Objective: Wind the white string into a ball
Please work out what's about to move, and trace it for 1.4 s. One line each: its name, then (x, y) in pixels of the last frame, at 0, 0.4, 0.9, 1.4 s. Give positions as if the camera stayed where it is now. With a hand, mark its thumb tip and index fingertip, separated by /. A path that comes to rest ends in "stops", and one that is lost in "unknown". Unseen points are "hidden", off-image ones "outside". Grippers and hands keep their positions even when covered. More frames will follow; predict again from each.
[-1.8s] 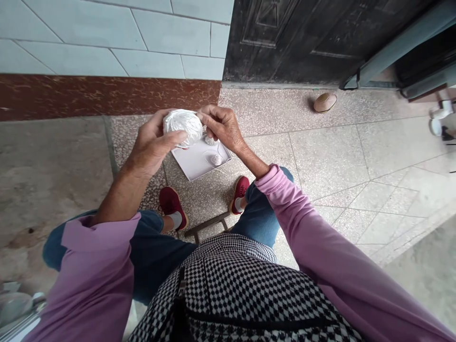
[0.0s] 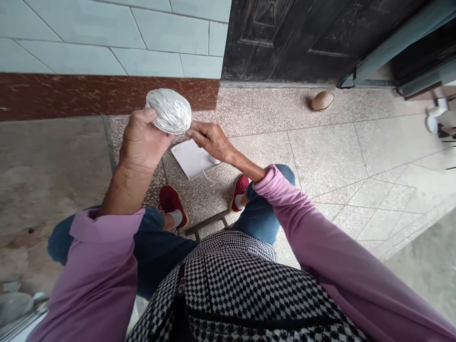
large ball of white string: (169, 111) (187, 132) (195, 134) (170, 117)
left hand: (159, 112)/(162, 105) (185, 132)/(185, 121) (194, 139)/(192, 125) (185, 120)/(165, 105)
right hand: (168, 129)/(191, 142) (183, 109)/(208, 125) (182, 106)/(208, 120) (163, 143)/(186, 155)

